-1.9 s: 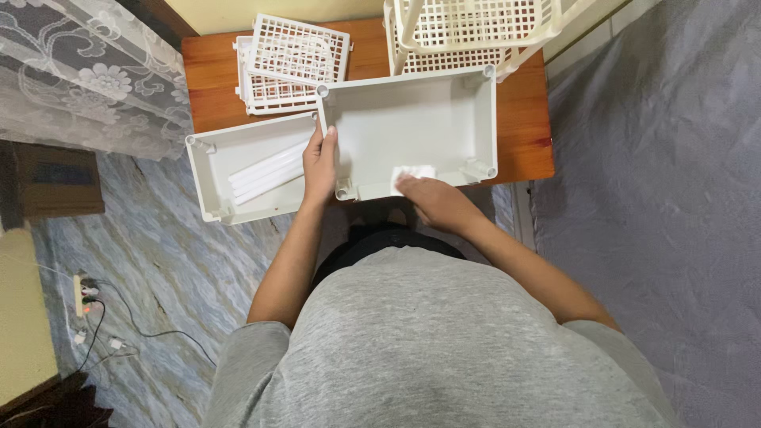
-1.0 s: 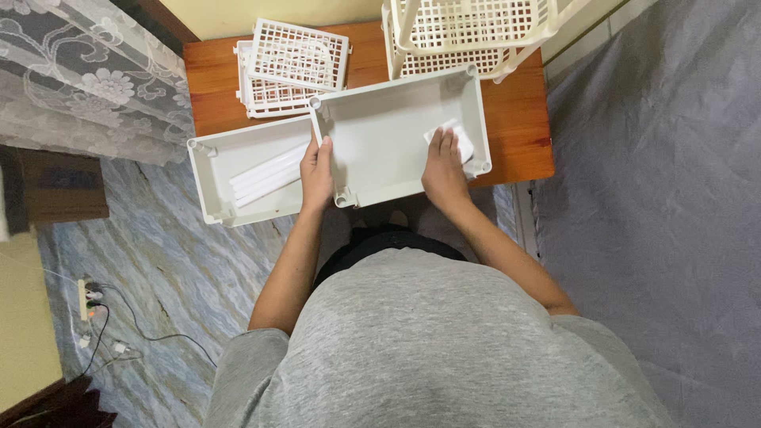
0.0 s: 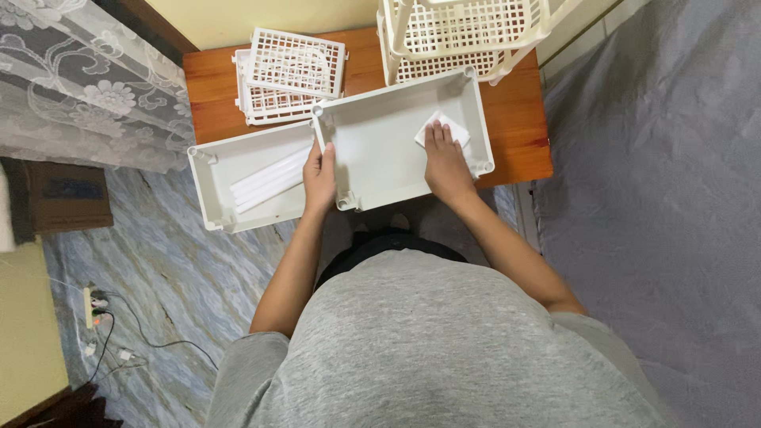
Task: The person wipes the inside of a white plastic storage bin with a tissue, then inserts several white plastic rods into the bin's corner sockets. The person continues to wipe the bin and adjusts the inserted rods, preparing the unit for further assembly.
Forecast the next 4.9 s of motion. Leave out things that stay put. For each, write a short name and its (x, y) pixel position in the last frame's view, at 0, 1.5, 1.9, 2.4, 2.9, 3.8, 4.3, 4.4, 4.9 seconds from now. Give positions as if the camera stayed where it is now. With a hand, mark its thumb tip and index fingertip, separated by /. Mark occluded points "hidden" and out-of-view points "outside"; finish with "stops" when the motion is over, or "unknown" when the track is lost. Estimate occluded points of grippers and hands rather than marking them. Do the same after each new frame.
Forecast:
folded white tissue: (441, 132) (436, 134) (402, 158) (436, 128) (381, 142) (399, 110) (428, 105) (446, 101) (483, 154)
left hand: (329, 147)/(325, 130) (381, 184)/(352, 151) (383, 186)/(350, 151) (386, 207)/(353, 150) stops
right hand: (435, 158)/(432, 126) (432, 156)/(428, 129) (408, 177)/(393, 159) (430, 141)/(428, 119) (385, 160)/(369, 143) (396, 132)/(388, 112) (426, 123)/(416, 104) (446, 118)/(437, 94) (475, 177)/(471, 152)

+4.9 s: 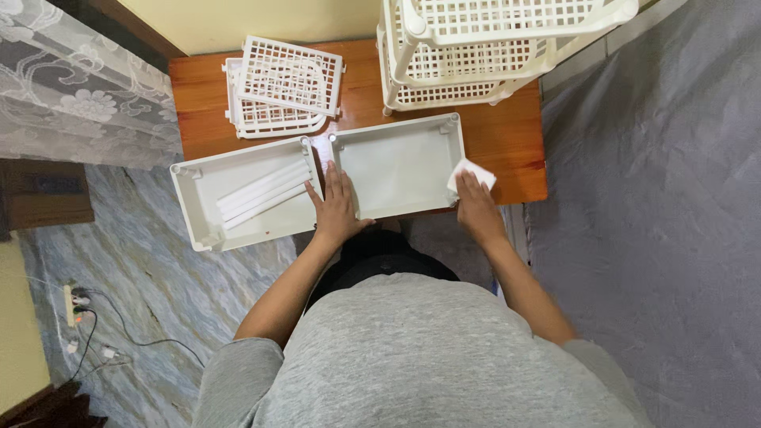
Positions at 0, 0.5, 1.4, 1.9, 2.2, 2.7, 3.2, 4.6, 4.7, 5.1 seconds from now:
folded white tissue: (472, 178) (466, 127) (409, 203) (418, 186) (434, 151) (436, 178) (417, 147) (427, 165) (453, 158) (495, 166)
left hand: (373, 224)/(340, 171) (373, 227)/(341, 173) (371, 225)/(340, 172) (371, 227)/(340, 173) (370, 228)/(342, 174) (373, 225)/(341, 173) (373, 226)/(342, 173) (344, 212)/(338, 201) stops
right hand: (463, 200)/(461, 175) (460, 148)/(456, 124) (404, 220)/(394, 204) (409, 205)/(408, 180) (428, 168)/(432, 144) (426, 198)/(428, 170) (415, 164)/(407, 141) (437, 162)/(435, 151) (464, 157)/(462, 145) (493, 176)/(491, 163)

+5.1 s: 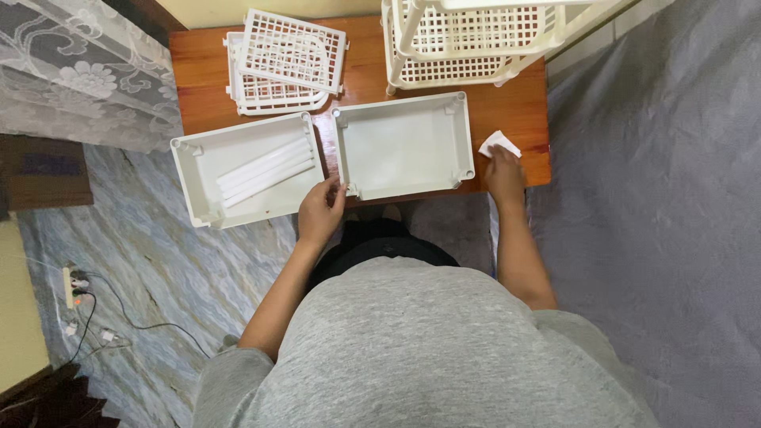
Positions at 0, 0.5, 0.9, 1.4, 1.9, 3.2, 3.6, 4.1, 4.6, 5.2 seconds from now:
white plastic rod: (265, 171) (265, 171) (270, 168) (270, 168) (268, 166) (343, 155) (345, 139) (342, 137) (342, 135) (347, 132)
white plastic rod: hidden hidden hidden hidden hidden (376, 150) (376, 120) (381, 120) (383, 124) (386, 129)
white plastic rod: hidden hidden hidden hidden hidden (366, 151) (363, 127) (367, 125) (370, 125) (373, 128)
white plastic rod: hidden hidden hidden hidden hidden (355, 151) (356, 131) (356, 126) stops
left hand: (345, 187)/(337, 177) (323, 182)/(320, 180) (276, 184)/(267, 147) (272, 174)/(268, 147) (269, 167)/(263, 149) (373, 160)/(379, 154) (374, 135)/(382, 124) (371, 127)/(382, 119) (372, 127)/(380, 115) (368, 126)/(381, 112)
right hand: (496, 156)/(494, 144) (507, 156)/(517, 135) (524, 146)/(537, 132) (526, 156)/(536, 143) (528, 159)/(537, 146) (423, 147)/(421, 131) (386, 173)/(378, 175) (386, 176)/(376, 174) stops

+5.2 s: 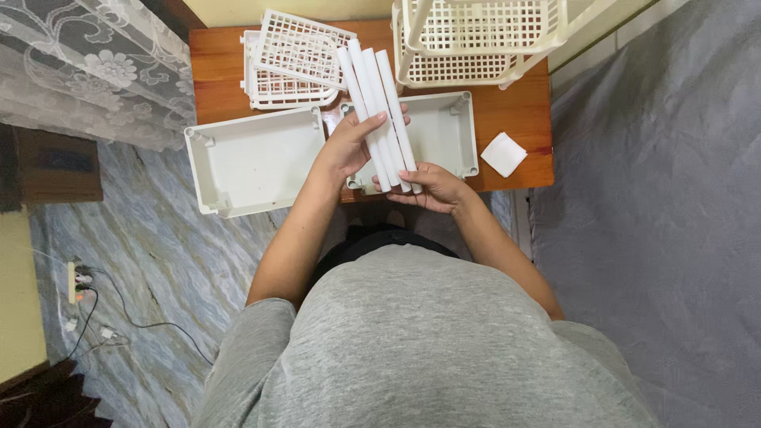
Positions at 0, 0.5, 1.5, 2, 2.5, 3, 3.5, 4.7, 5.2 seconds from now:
white plastic rod: (364, 120) (355, 121) (353, 147) (352, 146) (341, 155) (326, 158) stops
white plastic rod: (400, 121) (405, 113) (412, 118) (421, 113) (477, 105) (529, 109) (509, 114) (506, 92) (491, 75)
white plastic rod: (386, 120) (391, 121) (392, 128) (378, 129) (364, 140) (344, 141) (343, 150) stops
white plastic rod: (375, 113) (366, 118) (362, 139) (362, 135) (349, 147) (331, 147) (329, 157) stops
left hand: (383, 117)/(395, 105) (379, 121)/(386, 105) (375, 141)/(378, 130) (376, 140)/(376, 129) (365, 149)/(366, 139) (345, 149)/(346, 140) (343, 155)/(343, 149) stops
right hand: (400, 171)/(384, 170) (405, 166)/(396, 156) (409, 170)/(403, 162) (415, 163)/(405, 165) (467, 142)/(449, 142) (495, 133)/(489, 127) (483, 138)/(471, 137) (470, 103)/(475, 97) (463, 96)/(467, 93)

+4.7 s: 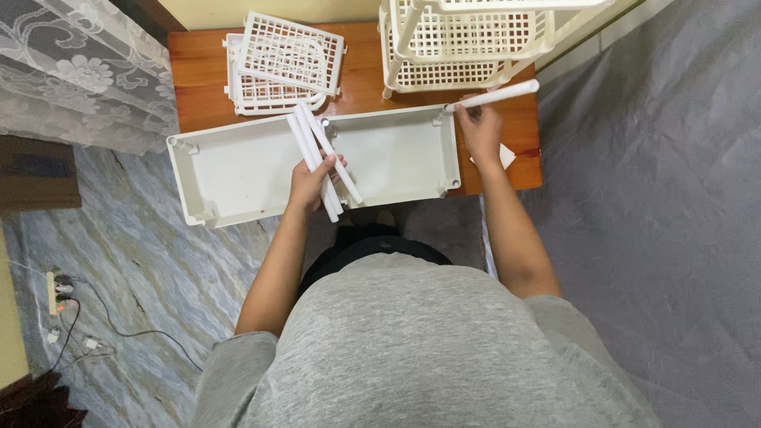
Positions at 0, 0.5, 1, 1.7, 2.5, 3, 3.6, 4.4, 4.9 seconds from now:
white plastic rod: (313, 168) (314, 167) (314, 168) (314, 169) (331, 163) (338, 167) (323, 176) (310, 180) (310, 181)
white plastic rod: (493, 96) (478, 78) (470, 73) (469, 79) (469, 91) stops
white plastic rod: (332, 152) (332, 153) (331, 153) (331, 154) (353, 148) (362, 150) (453, 127) (491, 166) (478, 196)
white plastic rod: (319, 160) (321, 160) (319, 160) (320, 161) (339, 154) (347, 158) (332, 166) (316, 172) (315, 174)
left hand: (331, 159)/(332, 153) (331, 157)/(332, 152) (331, 157)/(331, 154) (331, 158)/(333, 156) (353, 154)/(356, 145) (361, 159)/(368, 150) (344, 165)/(348, 155) (325, 167)/(327, 163) (324, 169)/(326, 165)
right hand: (458, 107)/(462, 101) (450, 100)/(455, 96) (447, 102)/(454, 94) (445, 105)/(452, 99) (403, 159)/(406, 152) (374, 196)/(381, 185) (435, 169)/(440, 157) (455, 183)/(462, 173) (452, 197)/(451, 191)

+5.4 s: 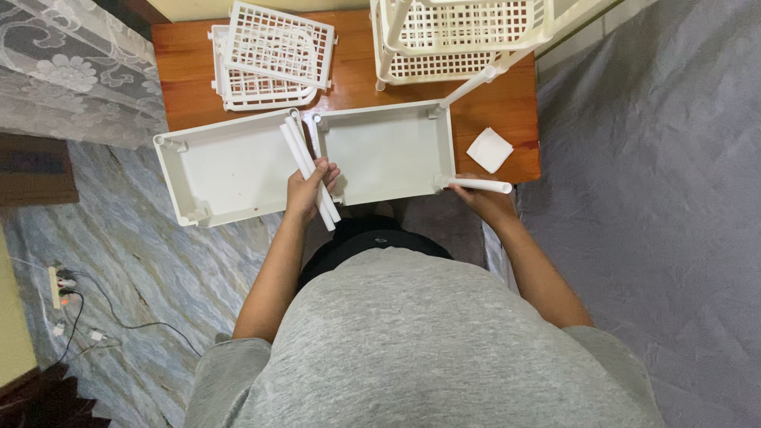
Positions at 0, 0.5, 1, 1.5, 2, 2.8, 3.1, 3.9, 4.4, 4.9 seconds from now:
white plastic rod: (308, 177) (309, 178) (323, 172) (341, 165) (326, 160) (271, 86) (276, 84) (295, 86) (305, 92) (304, 90)
white plastic rod: (314, 169) (315, 170) (330, 162) (350, 152) (366, 142) (397, 136) (402, 137) (403, 144) (410, 147) (409, 152)
left hand: (323, 164)/(326, 161) (325, 165)/(327, 160) (334, 153)/(348, 150) (351, 146)/(371, 138) (324, 144)/(337, 129) (283, 88)/(279, 74) (290, 87)/(287, 77) (307, 93)/(308, 87) (313, 100)/(316, 92) (314, 98)/(315, 90)
right hand: (451, 188)/(453, 183) (451, 183)/(456, 175) (432, 210)/(441, 203) (372, 203)/(369, 192) (377, 198)/(374, 189) (395, 189)/(395, 181) (398, 189)/(398, 181) (407, 186)/(411, 178) (412, 186)/(416, 180) (411, 190)/(415, 184)

